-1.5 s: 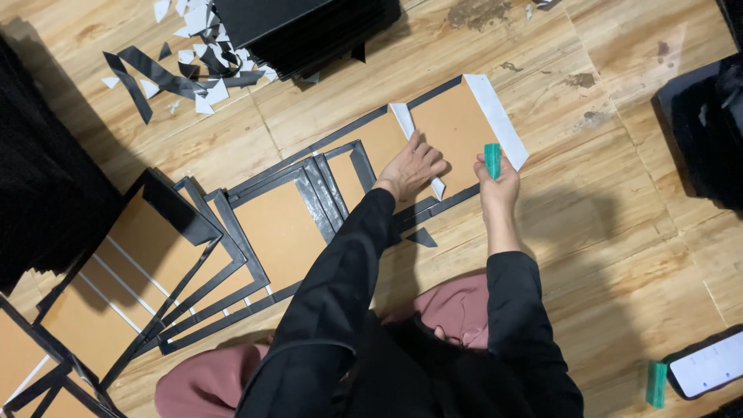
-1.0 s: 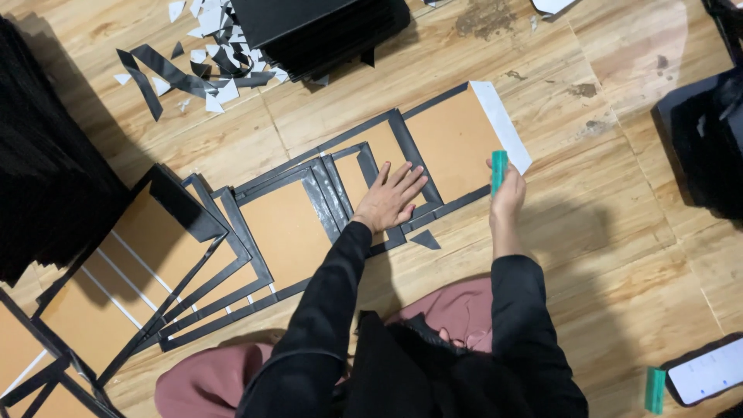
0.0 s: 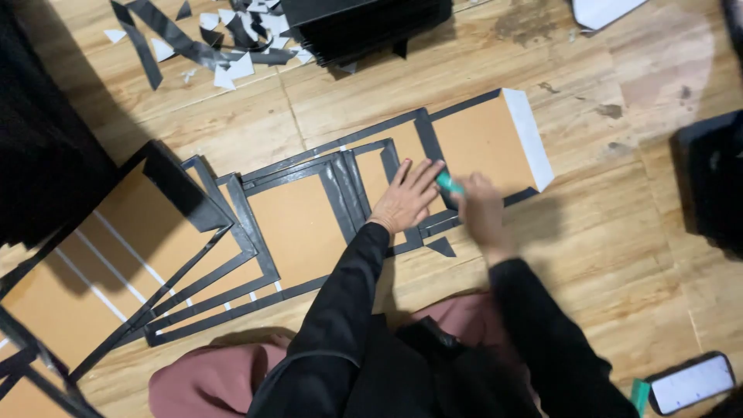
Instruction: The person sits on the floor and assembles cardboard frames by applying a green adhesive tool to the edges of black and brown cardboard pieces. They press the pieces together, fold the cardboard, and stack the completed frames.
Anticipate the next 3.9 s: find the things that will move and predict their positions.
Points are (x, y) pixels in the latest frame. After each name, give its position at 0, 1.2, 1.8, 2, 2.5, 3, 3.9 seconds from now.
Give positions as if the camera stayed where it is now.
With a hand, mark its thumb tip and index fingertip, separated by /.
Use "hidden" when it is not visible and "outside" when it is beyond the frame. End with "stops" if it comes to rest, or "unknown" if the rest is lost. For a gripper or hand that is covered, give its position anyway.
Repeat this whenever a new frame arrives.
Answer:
green plastic tool: (449, 183) (441, 184) (542, 223) (544, 204) (521, 198) (491, 211) (476, 139)
black-edged brown cardboard cover: (478, 147) (478, 147) (478, 147) (478, 147) (447, 168) (437, 169) (434, 166)
left hand: (431, 202)/(433, 189) (425, 202)/(432, 176) (438, 224)/(455, 203) (423, 233)/(438, 211) (444, 210)/(451, 198) (476, 212)/(500, 190) (471, 219)/(482, 195)
right hand: (450, 191)/(456, 177) (447, 192)/(450, 176) (552, 204)/(536, 209) (520, 196)/(535, 199) (509, 204)/(514, 205) (480, 218)/(486, 213) (475, 150)/(482, 140)

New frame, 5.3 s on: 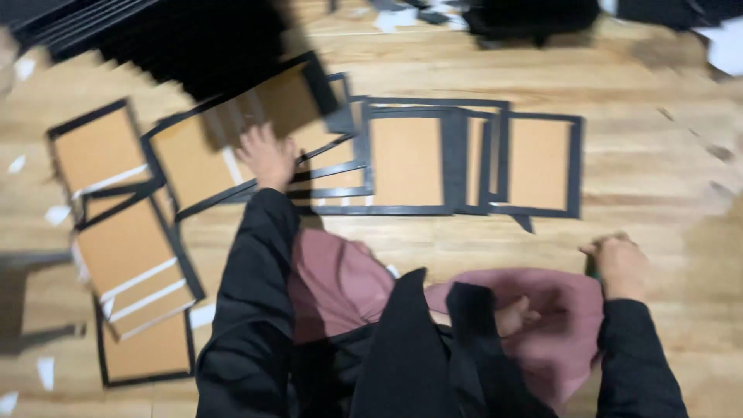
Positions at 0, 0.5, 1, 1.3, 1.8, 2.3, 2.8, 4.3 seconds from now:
green plastic tool: (592, 266) (605, 257) stops
batch of black-edged cardboard covers: (331, 157) (297, 151) (290, 158) (290, 156) (356, 168) (389, 172) (413, 172) (425, 171)
left hand: (291, 143)/(275, 128) (237, 157)/(216, 142) (248, 171)/(229, 146) (248, 173)/(229, 147) (242, 159)/(221, 153) (292, 146)/(267, 153) (318, 140)/(302, 148) (317, 162)/(274, 110)
right hand: (579, 242)/(595, 249) (365, 118)/(367, 120) (355, 123)/(376, 124) (347, 121)/(378, 121) (449, 144)/(474, 144) (521, 137)/(529, 159) (503, 137)/(514, 156) (534, 197)/(566, 171)

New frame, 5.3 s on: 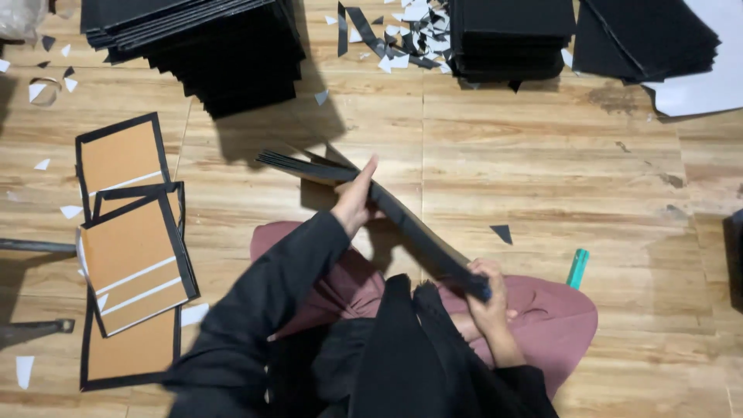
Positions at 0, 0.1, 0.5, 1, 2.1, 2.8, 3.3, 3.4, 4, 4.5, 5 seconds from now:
batch of black-edged cardboard covers: (381, 207) (375, 228) (395, 206) (429, 146) (356, 52) (347, 36) (354, 32) stops
left hand: (382, 156)/(362, 177) (367, 188)/(353, 196) (387, 198)/(378, 198) (402, 99)/(395, 98) (337, 138)/(325, 129) (334, 98)/(338, 115) (343, 116)/(323, 91) (341, 112)/(320, 89) (341, 124)/(320, 94) (414, 196)/(395, 169) (397, 155)/(382, 124)
right hand: (467, 283)/(474, 269) (463, 301)/(466, 288) (472, 233)/(477, 227) (476, 192)/(476, 180) (388, 70)/(399, 60) (372, 73)/(375, 57) (399, 69)/(397, 61) (399, 47)/(396, 40) (433, 63)/(438, 54) (637, 265)/(652, 263) outside

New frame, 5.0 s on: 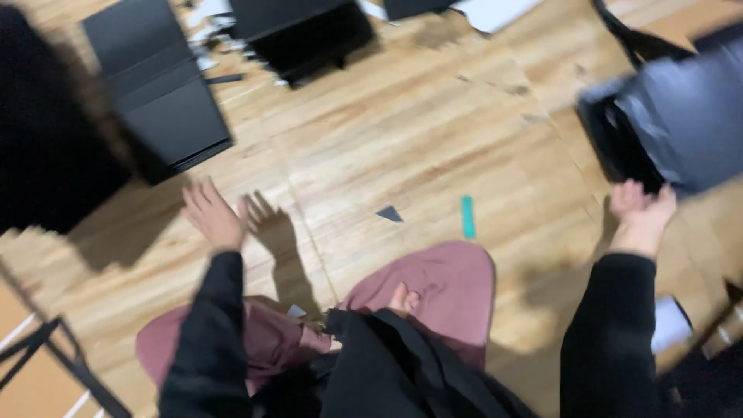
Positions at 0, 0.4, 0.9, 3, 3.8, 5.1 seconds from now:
bundle of black covers: (290, 14) (290, 14) outside outside (683, 113) (683, 113)
batch of brown boards with white flaps: hidden hidden hidden hidden (607, 57) (470, 106)
left hand: (246, 197)/(211, 177) (227, 52)/(231, 56) (252, 23)/(243, 24) (700, 127)/(696, 98) (327, 253)/(332, 246) (434, 137)/(423, 134)
right hand: (660, 174)/(633, 176) (382, 31)/(385, 30) outside outside (678, 218)/(718, 214) (498, 65)/(506, 73)

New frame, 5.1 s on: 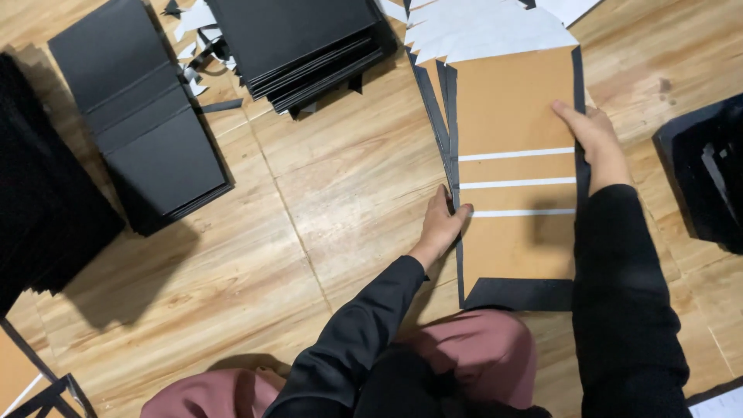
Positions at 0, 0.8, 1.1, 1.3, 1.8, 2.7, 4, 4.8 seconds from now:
green plastic tool: (507, 283) (507, 283) (507, 283) (507, 283) (507, 283) (507, 283) (504, 269) (512, 251)
batch of brown boards with white flaps: (514, 163) (442, 151) (337, 296) (324, 332) (308, 299) (351, 239) (405, 205) (405, 205)
brown board with white stripes: hidden hidden hidden hidden hidden (314, 261) (286, 266) (274, 278)
left hand: (467, 204)/(452, 191) (519, 405)/(517, 331) (277, 388)/(301, 364) (255, 417)/(267, 403) (234, 399)/(242, 377) (321, 332)/(322, 342) (397, 261)/(410, 251) (369, 281)/(391, 258)
right hand: (554, 105)/(563, 110) (513, 107)/(535, 87) (361, 324)/(408, 306) (345, 371)/(367, 359) (430, 360)/(442, 341) (409, 276)/(429, 282) (473, 292)/(509, 272) (501, 260)/(519, 247)

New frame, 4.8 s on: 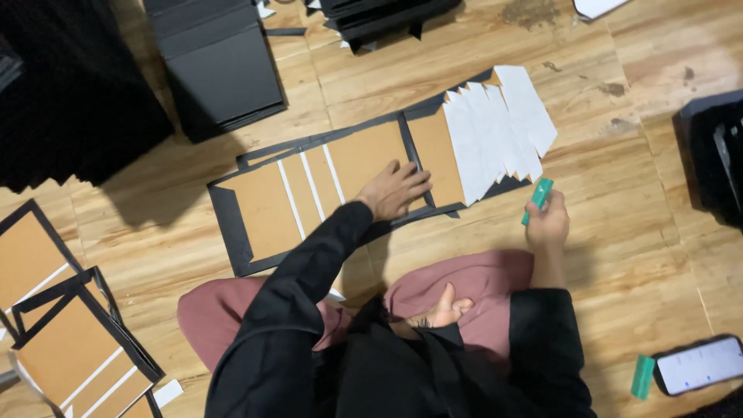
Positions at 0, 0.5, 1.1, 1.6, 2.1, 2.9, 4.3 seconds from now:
green plastic tool: (537, 200) (404, 136) (405, 145) (424, 210) (461, 226) (445, 220) (468, 212)
brown board with white stripes: (319, 192) (309, 195) (304, 191) (311, 195) (243, 218) (224, 220) (224, 220)
brown board with white stripes: hidden hidden hidden hidden (370, 181) (338, 188) (358, 170)
left hand: (408, 206)/(433, 184) (405, 204)/(415, 185) (394, 199)/(396, 193) (401, 202)/(428, 180) (338, 228)/(354, 203) (389, 188)/(388, 187) (393, 183)/(408, 170)
right hand: (529, 204)/(547, 194) (405, 150)/(405, 130) (412, 154)/(414, 146) (423, 220)/(426, 210) (458, 215)/(452, 214) (432, 212)/(433, 216) (477, 202)/(472, 202)

